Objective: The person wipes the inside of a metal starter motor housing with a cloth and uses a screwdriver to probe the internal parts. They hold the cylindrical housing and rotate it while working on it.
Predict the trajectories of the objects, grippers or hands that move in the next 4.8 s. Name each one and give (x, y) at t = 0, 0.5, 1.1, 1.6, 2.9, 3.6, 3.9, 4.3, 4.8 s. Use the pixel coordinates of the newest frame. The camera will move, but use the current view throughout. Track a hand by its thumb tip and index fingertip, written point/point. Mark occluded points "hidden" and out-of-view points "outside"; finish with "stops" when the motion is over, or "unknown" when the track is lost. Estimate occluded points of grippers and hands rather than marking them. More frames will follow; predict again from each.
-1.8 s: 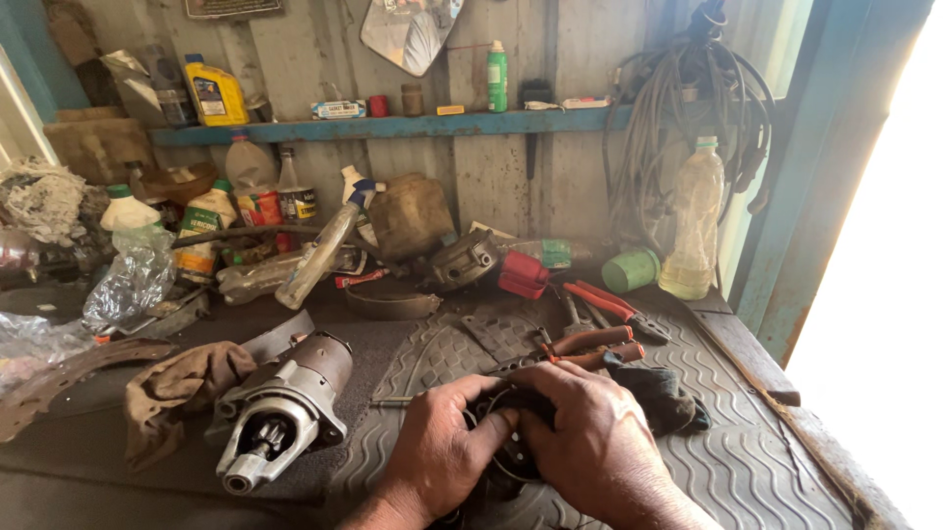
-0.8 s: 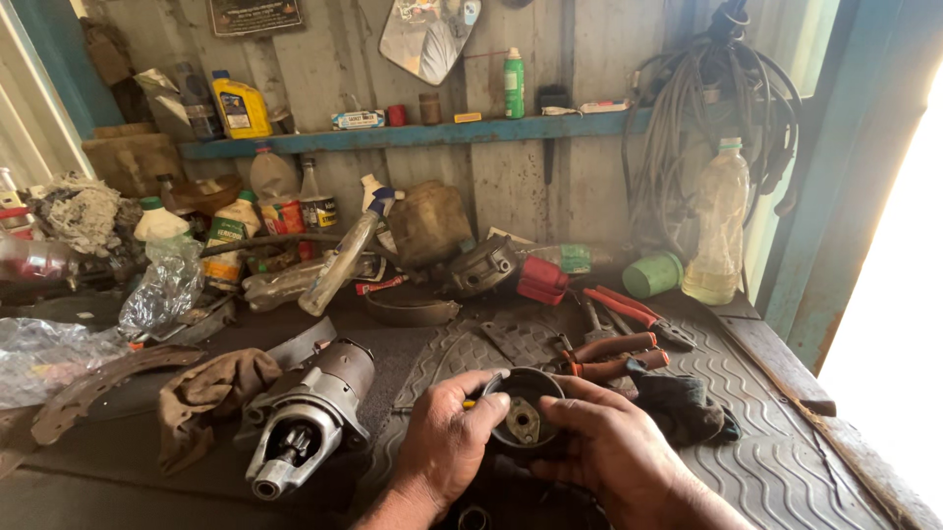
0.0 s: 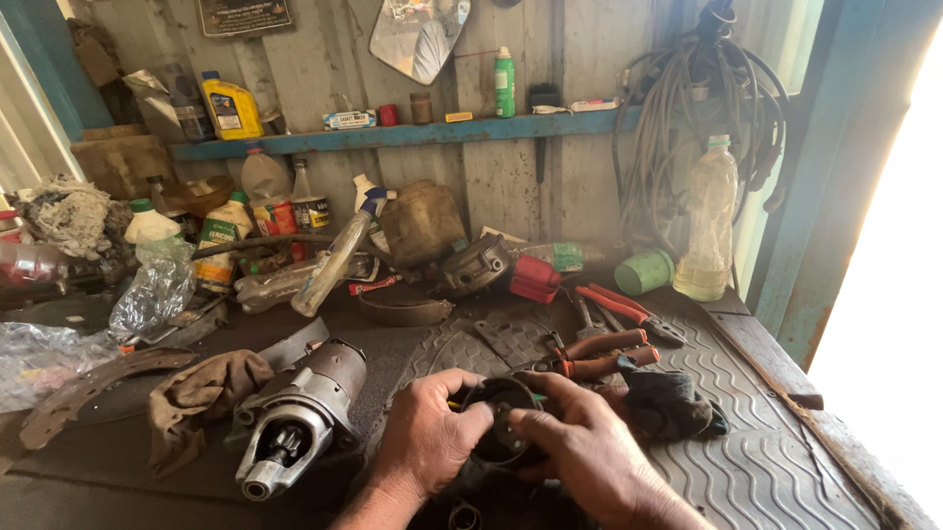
left hand: (487, 406)/(491, 387) (484, 406)/(489, 384) (480, 402)/(485, 391) (481, 403)/(483, 389) (474, 406)/(480, 407) (477, 395)/(479, 385) (474, 392)/(473, 391) (477, 402)/(480, 393) (468, 403)/(473, 399)
right hand: (511, 405)/(506, 383) (502, 416)/(504, 385) (498, 419)/(502, 387) (508, 405)/(504, 388) (505, 402)/(502, 389) (516, 404)/(510, 381) (510, 407)/(508, 388) stops

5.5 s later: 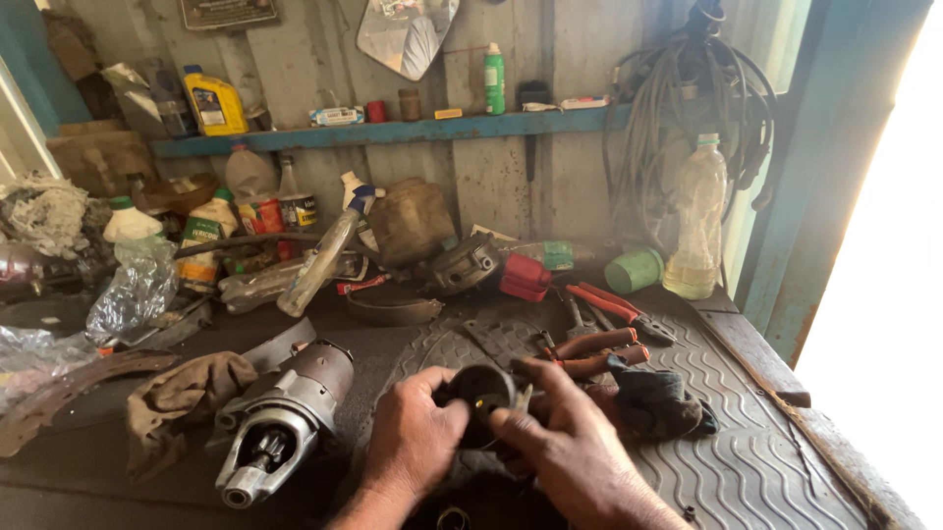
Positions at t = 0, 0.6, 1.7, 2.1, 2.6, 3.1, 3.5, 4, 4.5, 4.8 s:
round metal starter motor end housing: (482, 406) (513, 417) (436, 375) (446, 381) (460, 391) (452, 385) (451, 387) (447, 386) (436, 376) (440, 378)
left hand: (465, 398)/(466, 385) (452, 350)/(510, 395) (394, 347)/(436, 353) (398, 341)/(452, 347) (415, 350)/(471, 356) (404, 356)/(455, 351) (397, 346)/(464, 350) (392, 351)/(424, 338) (391, 342)/(433, 356) (419, 349)/(441, 366)
right hand: (498, 407)/(505, 365) (531, 373)/(517, 347) (473, 479)/(465, 422) (472, 481)/(459, 403) (466, 493)/(453, 413) (475, 508)/(439, 406) (458, 519)/(444, 411) (463, 500)/(432, 409) (513, 403)/(515, 358) (634, 316)/(614, 318)

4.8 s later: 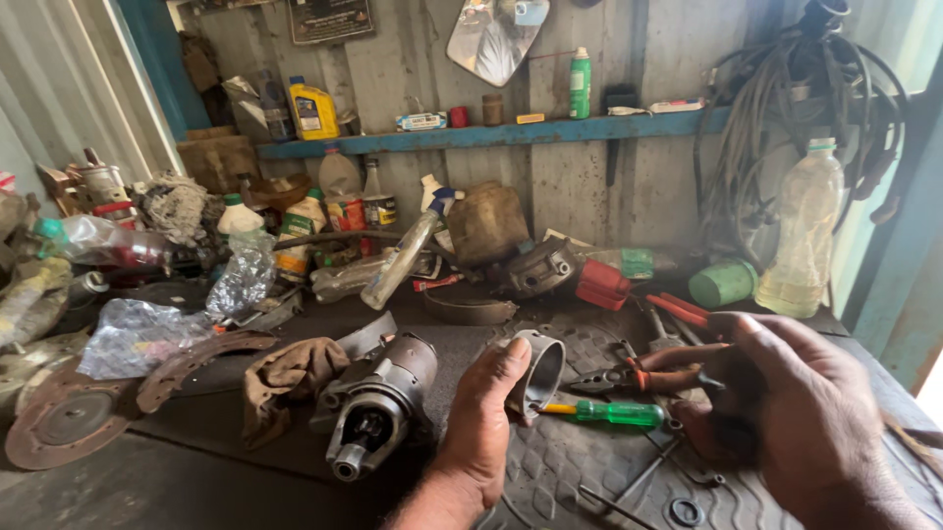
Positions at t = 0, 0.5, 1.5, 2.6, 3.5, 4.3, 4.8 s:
round metal starter motor end housing: (533, 375) (522, 374) (541, 386) (521, 375) (539, 370) (540, 389) (549, 394)
dark blue-grey wiping cloth: (740, 405) (745, 410) (750, 374) (846, 359) (724, 363) (709, 397) (704, 395)
left hand: (514, 345)/(534, 364) (487, 326)/(515, 374) (513, 332)/(538, 377) (493, 333)/(528, 369) (515, 349)/(543, 370) (508, 337)/(553, 378) (523, 347)/(567, 383)
right hand: (747, 329)/(721, 330) (744, 405)/(757, 376) (749, 332)/(709, 336) (871, 332)/(881, 304) (744, 342)/(733, 356) (714, 359)/(702, 354) (716, 350)/(717, 355)

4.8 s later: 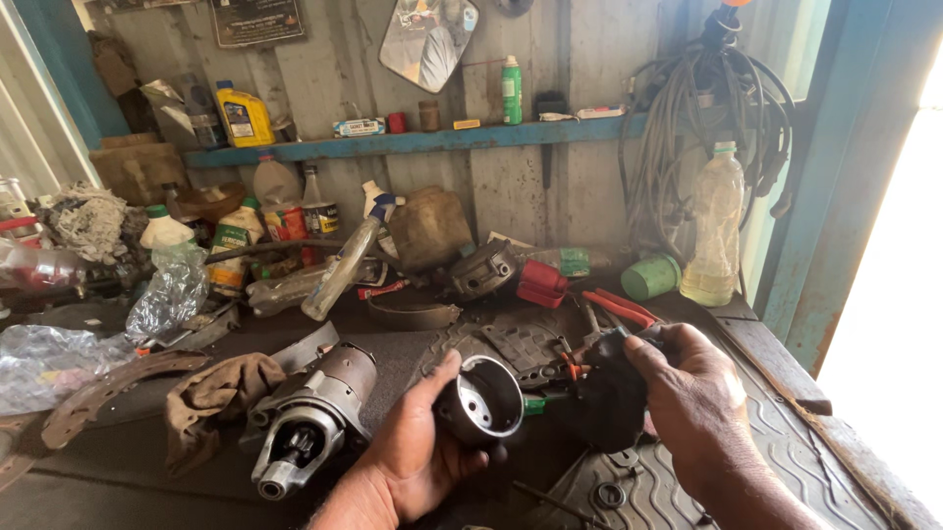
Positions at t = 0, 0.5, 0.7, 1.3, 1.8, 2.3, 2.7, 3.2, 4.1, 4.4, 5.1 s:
round metal starter motor end housing: (480, 400) (494, 428) (500, 428) (496, 409) (491, 396) (488, 398) (489, 395) (491, 396) (497, 397) (487, 391) (479, 386)
dark blue-grey wiping cloth: (611, 389) (547, 394) (597, 393) (618, 402) (608, 401) (607, 407) (616, 408) (616, 410) (510, 407) (612, 407) (491, 389)
left hand: (453, 355)/(497, 388) (478, 368)/(525, 421) (480, 370)/(525, 416) (469, 365)/(514, 396) (451, 352)/(505, 362) (447, 355)/(512, 371) (453, 341)/(507, 377) (453, 357)/(507, 357) (455, 371)/(499, 360) (445, 363)/(475, 351) (428, 357)/(472, 349)
right hand: (631, 345)/(634, 349) (521, 417)/(529, 394) (513, 445)/(500, 414) (454, 507)/(482, 414) (452, 477)/(502, 361) (449, 507)/(489, 364) (452, 506)/(488, 355) (455, 471)/(512, 336) (458, 460)/(515, 327) (445, 478)/(501, 345) (521, 424)/(510, 377)

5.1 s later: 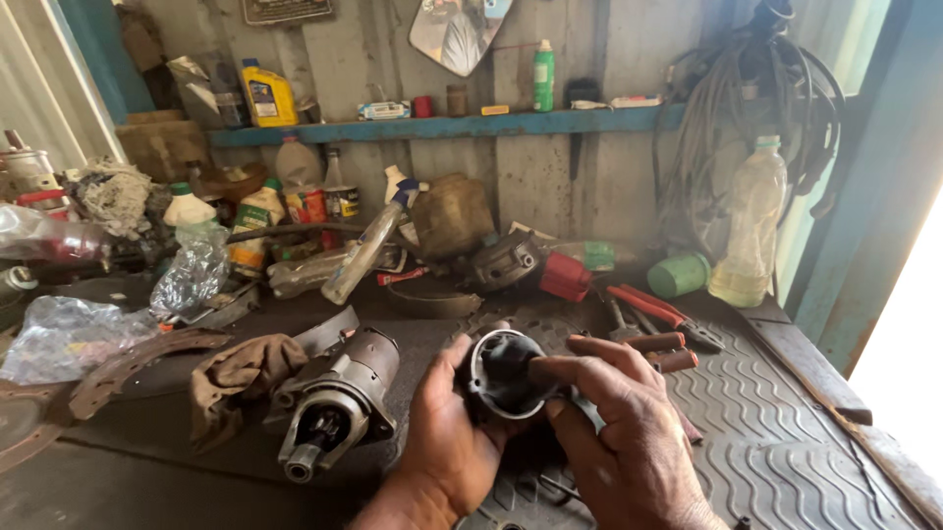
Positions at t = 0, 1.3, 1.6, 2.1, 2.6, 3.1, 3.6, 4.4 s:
round metal starter motor end housing: (505, 374) (507, 395) (498, 394) (492, 389) (500, 398) (488, 389) (495, 381) (541, 436)
dark blue-grey wiping cloth: (519, 377) (636, 409) (634, 409) (596, 414) (554, 403) (605, 407) (614, 403) (575, 411)
left hand: (454, 342)/(499, 336) (481, 362)/(509, 355) (472, 359)/(499, 348) (458, 352)/(489, 339) (477, 332)/(516, 369) (457, 337)/(496, 358) (459, 339)/(499, 355) (521, 361)/(574, 416)
right hand: (549, 414)/(539, 366) (534, 483)/(494, 434) (537, 469)/(495, 431) (505, 467)/(479, 419) (568, 415)/(540, 391) (636, 371)/(619, 354) (667, 348)/(647, 339) (549, 411)/(577, 392)

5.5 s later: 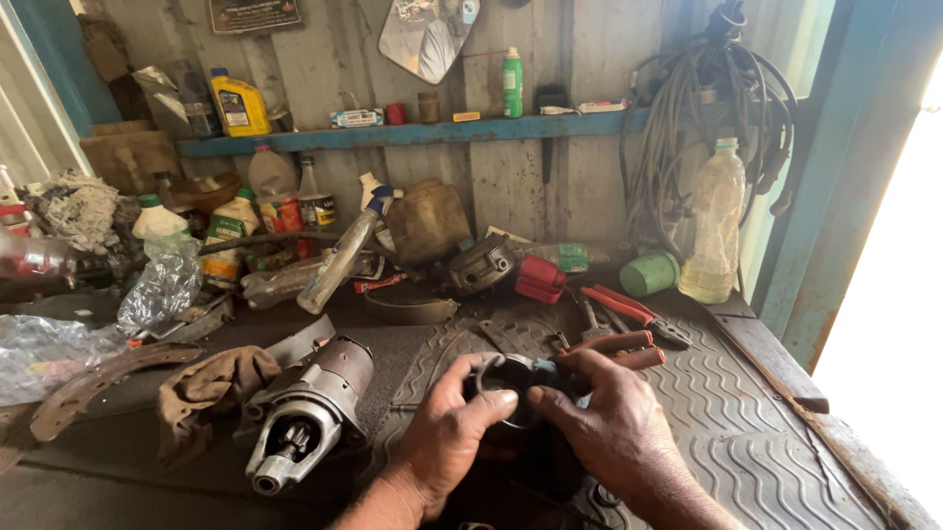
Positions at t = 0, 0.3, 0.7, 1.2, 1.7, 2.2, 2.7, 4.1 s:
round metal starter motor end housing: (508, 393) (488, 382) (508, 397) (513, 405) (524, 414) (526, 420) (529, 434) (517, 411)
dark blue-grey wiping cloth: (557, 420) (641, 378) (690, 416) stops
left hand: (504, 398)/(507, 367) (483, 389)/(484, 354) (520, 419)/(520, 360) (526, 430)/(522, 366) (528, 433)/(531, 373) (511, 392)/(532, 394) (518, 403)/(526, 395) (479, 366)/(511, 391)
right hand: (534, 389)/(559, 364) (619, 348)/(651, 306) (541, 389)/(548, 364) (550, 399)/(541, 372) (555, 390)/(553, 367) (550, 400)/(553, 373) (534, 402)/(551, 398) (542, 398)/(534, 394)

